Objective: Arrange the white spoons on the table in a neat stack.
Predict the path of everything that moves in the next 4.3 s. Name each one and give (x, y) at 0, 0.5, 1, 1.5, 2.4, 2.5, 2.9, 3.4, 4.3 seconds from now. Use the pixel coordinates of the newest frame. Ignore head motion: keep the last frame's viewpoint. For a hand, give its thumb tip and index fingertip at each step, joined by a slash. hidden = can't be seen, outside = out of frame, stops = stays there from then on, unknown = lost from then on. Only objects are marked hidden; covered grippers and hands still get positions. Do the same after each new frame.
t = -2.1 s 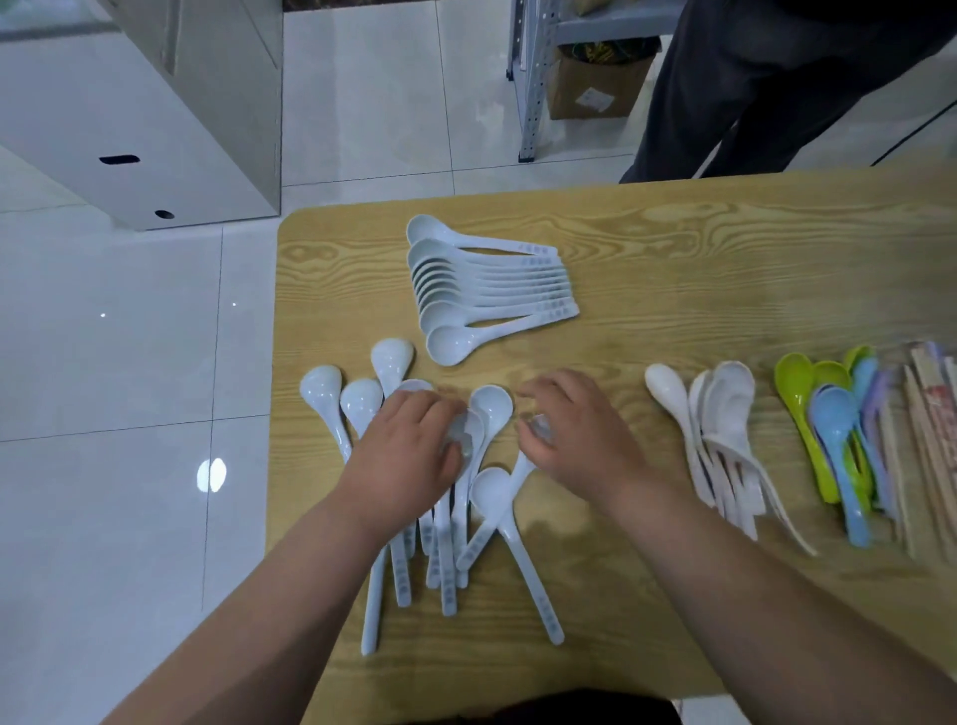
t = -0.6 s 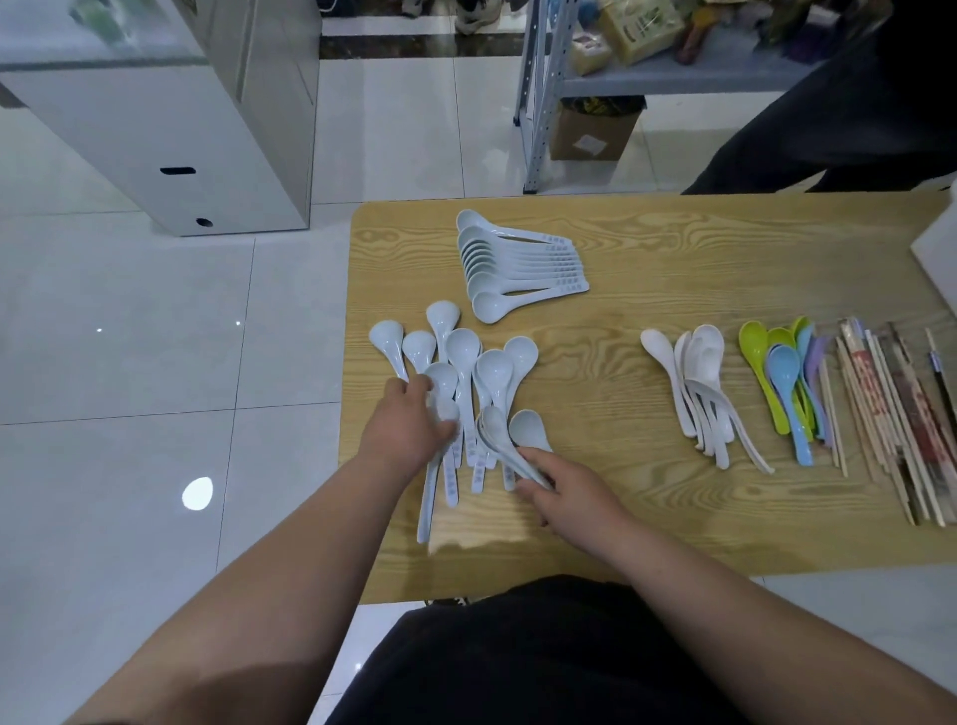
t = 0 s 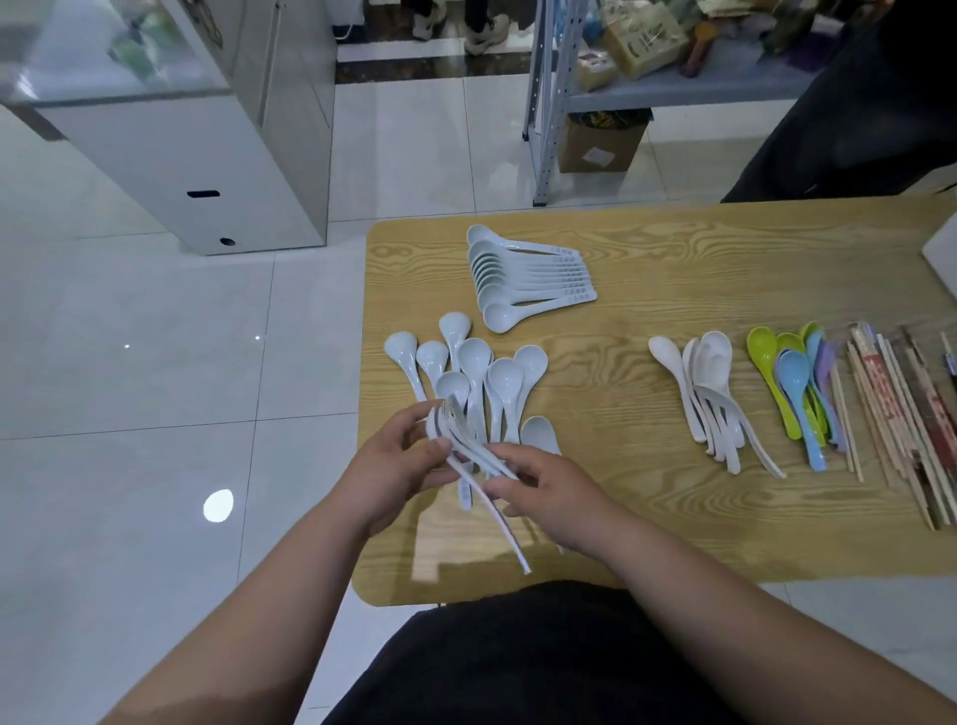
white soup spoon: (490, 463) (461, 513) (444, 479) (496, 417) (535, 203) (526, 212) (509, 244) hidden hidden
white soup spoon: (486, 465) (456, 518) (443, 483) (496, 419) (536, 197) (527, 206) (509, 238) hidden hidden
white soup spoon: (474, 486) (458, 507) (449, 472) (496, 415) (535, 201) (527, 211) (507, 244) hidden hidden
left hand: (451, 442)/(450, 410) (446, 438)/(438, 408) (397, 447)/(411, 413) (443, 407)/(464, 391) (490, 336)/(493, 317) (488, 332)/(491, 314) (491, 312)/(495, 294) (513, 307)/(486, 254) (523, 304)/(483, 241)
right hand: (491, 478)/(471, 450) (444, 527)/(444, 487) (478, 511)/(490, 518) (508, 434)/(522, 437) (553, 223)/(543, 209) (546, 226)/(536, 209) (535, 258)/(519, 241) (522, 318)/(526, 253) (532, 316)/(534, 257)

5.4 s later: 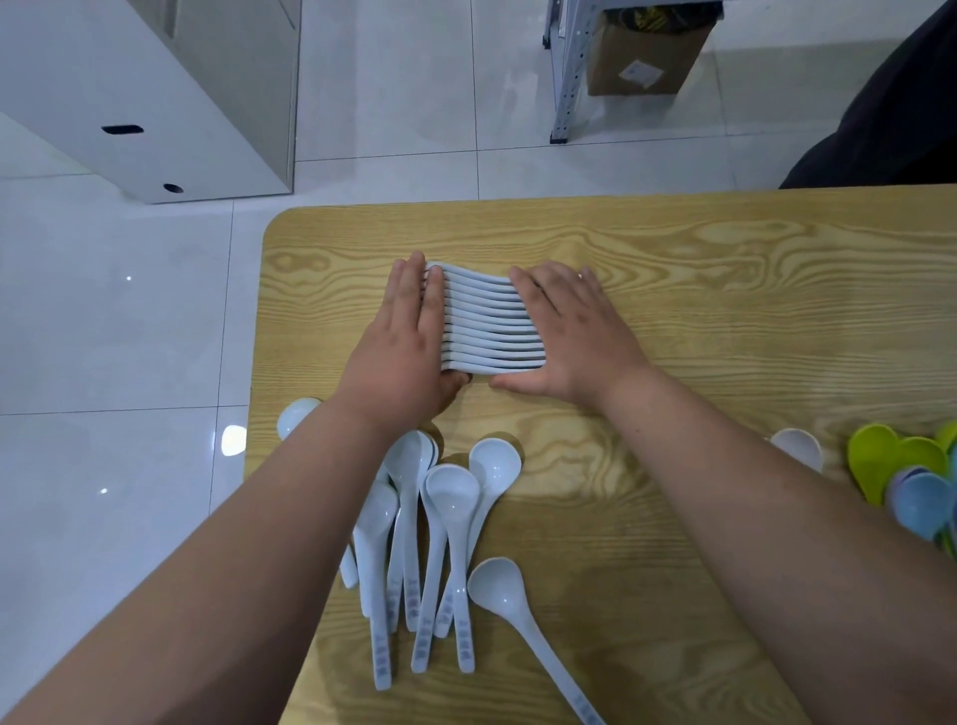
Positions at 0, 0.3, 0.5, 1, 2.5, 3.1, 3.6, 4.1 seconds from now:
white soup spoon: (528, 628) (528, 628) (528, 628) (528, 628) (539, 601) (506, 623) (553, 627) (466, 668)
white soup spoon: (458, 559) (458, 559) (458, 559) (458, 559) (458, 583) (458, 655) (544, 670) outside
white soup spoon: (435, 568) (435, 568) (435, 568) (435, 568) (435, 568) (435, 568) (435, 568) (408, 633)
left hand: (461, 373)/(424, 272) (470, 368)/(422, 271) (470, 377)/(429, 274) (485, 365)/(447, 274) (444, 473)/(441, 466) (437, 582)/(431, 590) (446, 471)/(438, 475) (373, 627)/(348, 639)
right hand: (495, 379)/(519, 274) (494, 378)/(517, 272) (495, 380)/(515, 269) (497, 356)/(502, 270) (534, 629)/(534, 588) (473, 671)/(479, 622) (525, 655)/(527, 668) (427, 720)/(419, 704)

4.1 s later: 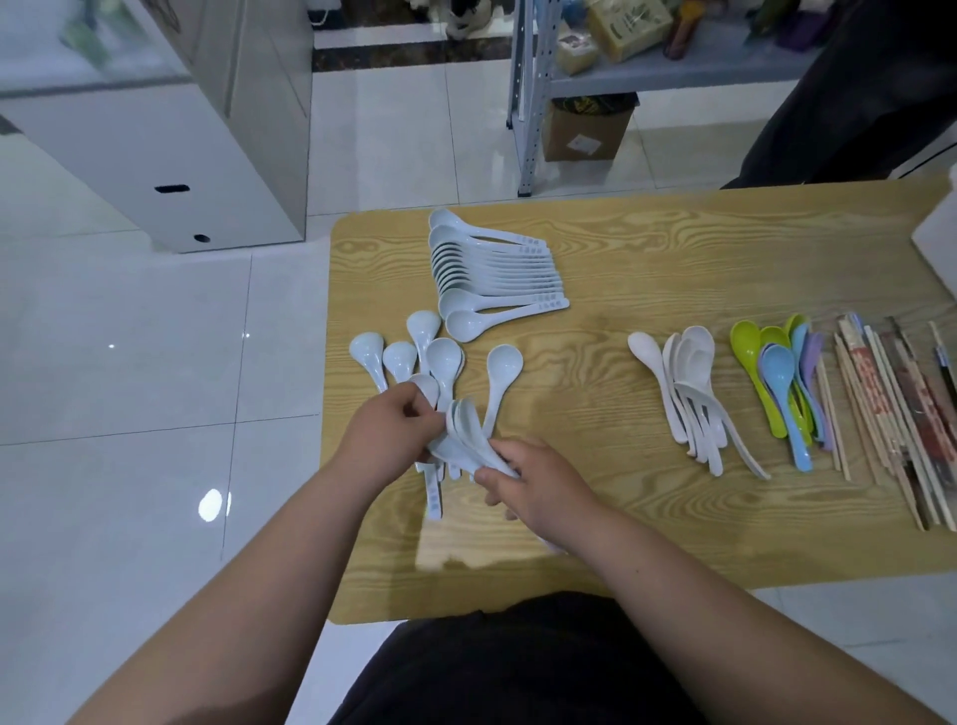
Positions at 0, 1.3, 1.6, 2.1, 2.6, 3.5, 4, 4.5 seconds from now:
white soup spoon: (496, 462) (573, 393) (551, 339) (513, 187) (475, 217) hidden hidden hidden
white soup spoon: (490, 465) (559, 398) (543, 350) (516, 187) (475, 216) hidden hidden hidden
white soup spoon: (456, 447) (552, 402) (538, 351) (519, 187) (476, 216) hidden hidden hidden
left hand: (439, 421)/(425, 426) (519, 392)/(536, 365) (492, 338)/(515, 307) (464, 311)/(456, 291) (447, 304)/(442, 301) (460, 253)/(427, 231) (472, 254)/(438, 220) (511, 294)/(473, 246)
right hand: (478, 467)/(471, 467) (588, 417)/(591, 414) (556, 363)/(534, 344) (524, 213)/(515, 196) (487, 229)/(484, 206) (498, 316)/(487, 247) (503, 321)/(496, 257) (506, 325)/(504, 249)

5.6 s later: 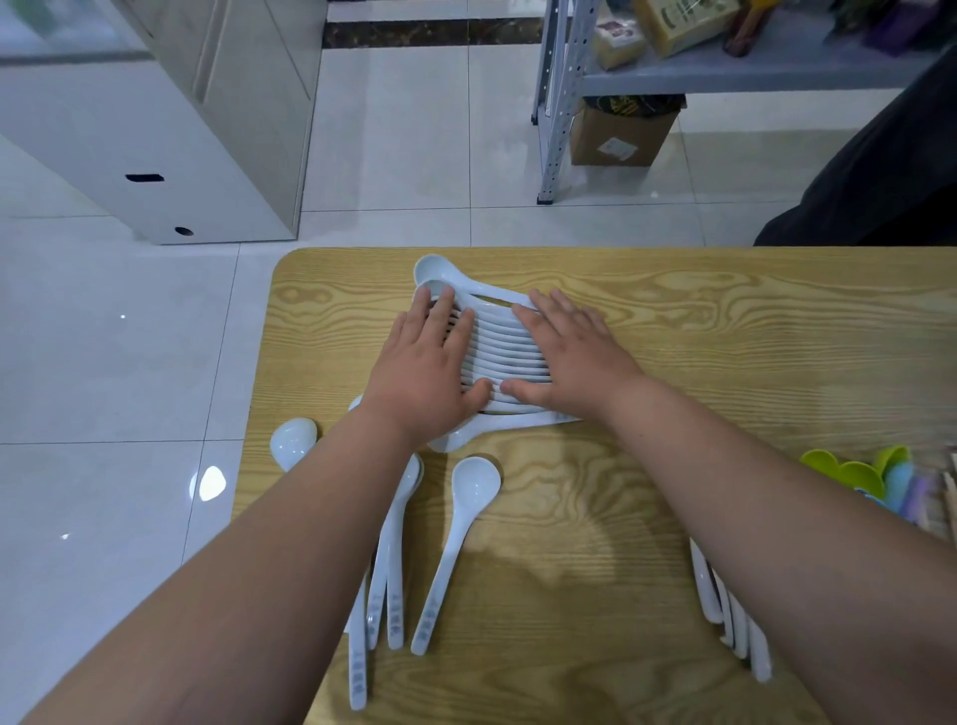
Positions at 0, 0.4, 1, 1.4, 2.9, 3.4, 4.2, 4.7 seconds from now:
white soup spoon: (452, 547) (452, 547) (452, 547) (487, 554) (428, 663) (448, 674) (496, 651) outside
white soup spoon: (395, 547) (395, 547) (395, 547) (395, 547) (395, 547) (395, 547) (475, 626) (415, 714)
white soup spoon: (357, 613) (357, 613) (357, 613) (357, 589) (386, 623) (445, 655) (488, 630) (420, 712)
left hand: (490, 378)/(463, 306) (476, 375)/(452, 319) (381, 555)/(379, 515) (373, 505)/(357, 451) (315, 582)/(302, 579) (361, 552)/(365, 535) (430, 579)/(410, 592) (385, 643)/(406, 594)
right hand: (502, 381)/(519, 302) (505, 377)/(516, 301) (462, 543)/(448, 506) (511, 604)/(493, 581) (401, 718)/(423, 632) outside/(442, 665) (491, 686)/(497, 633) outside/(391, 708)

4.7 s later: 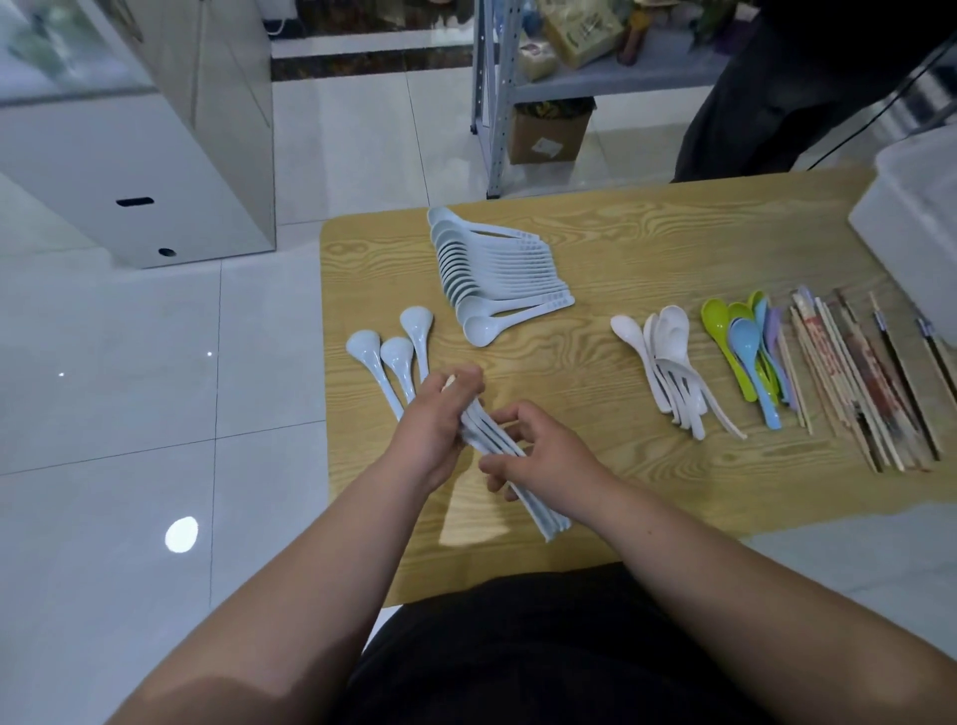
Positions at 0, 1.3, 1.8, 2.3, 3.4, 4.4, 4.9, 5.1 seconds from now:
white soup spoon: (501, 453) (512, 413) (542, 351) (533, 323) (470, 200) hidden hidden hidden
white soup spoon: (495, 456) (510, 410) (532, 359) (524, 335) (468, 202) hidden hidden hidden
white soup spoon: (498, 454) (512, 412) (543, 347) (534, 319) (470, 195) hidden hidden hidden
left hand: (485, 370)/(481, 376) (470, 408)/(500, 373) (517, 312)/(526, 326) (499, 296)/(510, 298) (467, 334)/(470, 312) (470, 328)/(459, 304) (485, 333)/(489, 285) (484, 335)/(484, 290)
right hand: (482, 458)/(488, 425) (516, 461)/(531, 434) (558, 369)/(550, 343) (548, 351)/(530, 317) (483, 221)/(470, 186) (484, 276)/(479, 227) (496, 266)/(486, 232) (501, 257)/(487, 236)

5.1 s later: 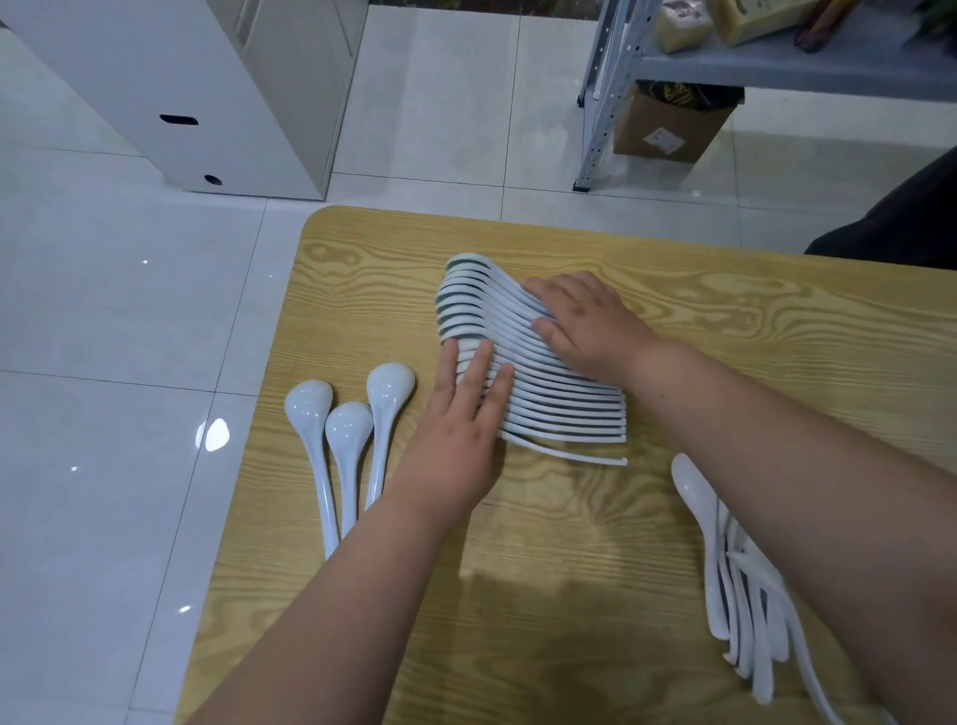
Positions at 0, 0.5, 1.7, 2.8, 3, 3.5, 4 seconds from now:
white soup spoon: (320, 471) (320, 471) (320, 471) (332, 474) (297, 517) (256, 552) (240, 617)
white soup spoon: (348, 475) (348, 475) (348, 475) (348, 475) (348, 475) (351, 472) (365, 549)
white soup spoon: (381, 437) (381, 437) (381, 437) (380, 446) (379, 451) (376, 433) (383, 531)
left hand: (479, 432)/(496, 367) (513, 437)/(486, 365) (501, 484)/(486, 388) (321, 417)/(318, 376) (312, 452)/(297, 418) (222, 482)/(237, 456) (202, 567)/(234, 512)
right hand: (537, 320)/(527, 281) (518, 307)/(511, 270) (521, 337)/(544, 275) (370, 466)/(373, 448) (371, 466)/(374, 448) (372, 498)/(390, 457) (385, 573)/(397, 549)

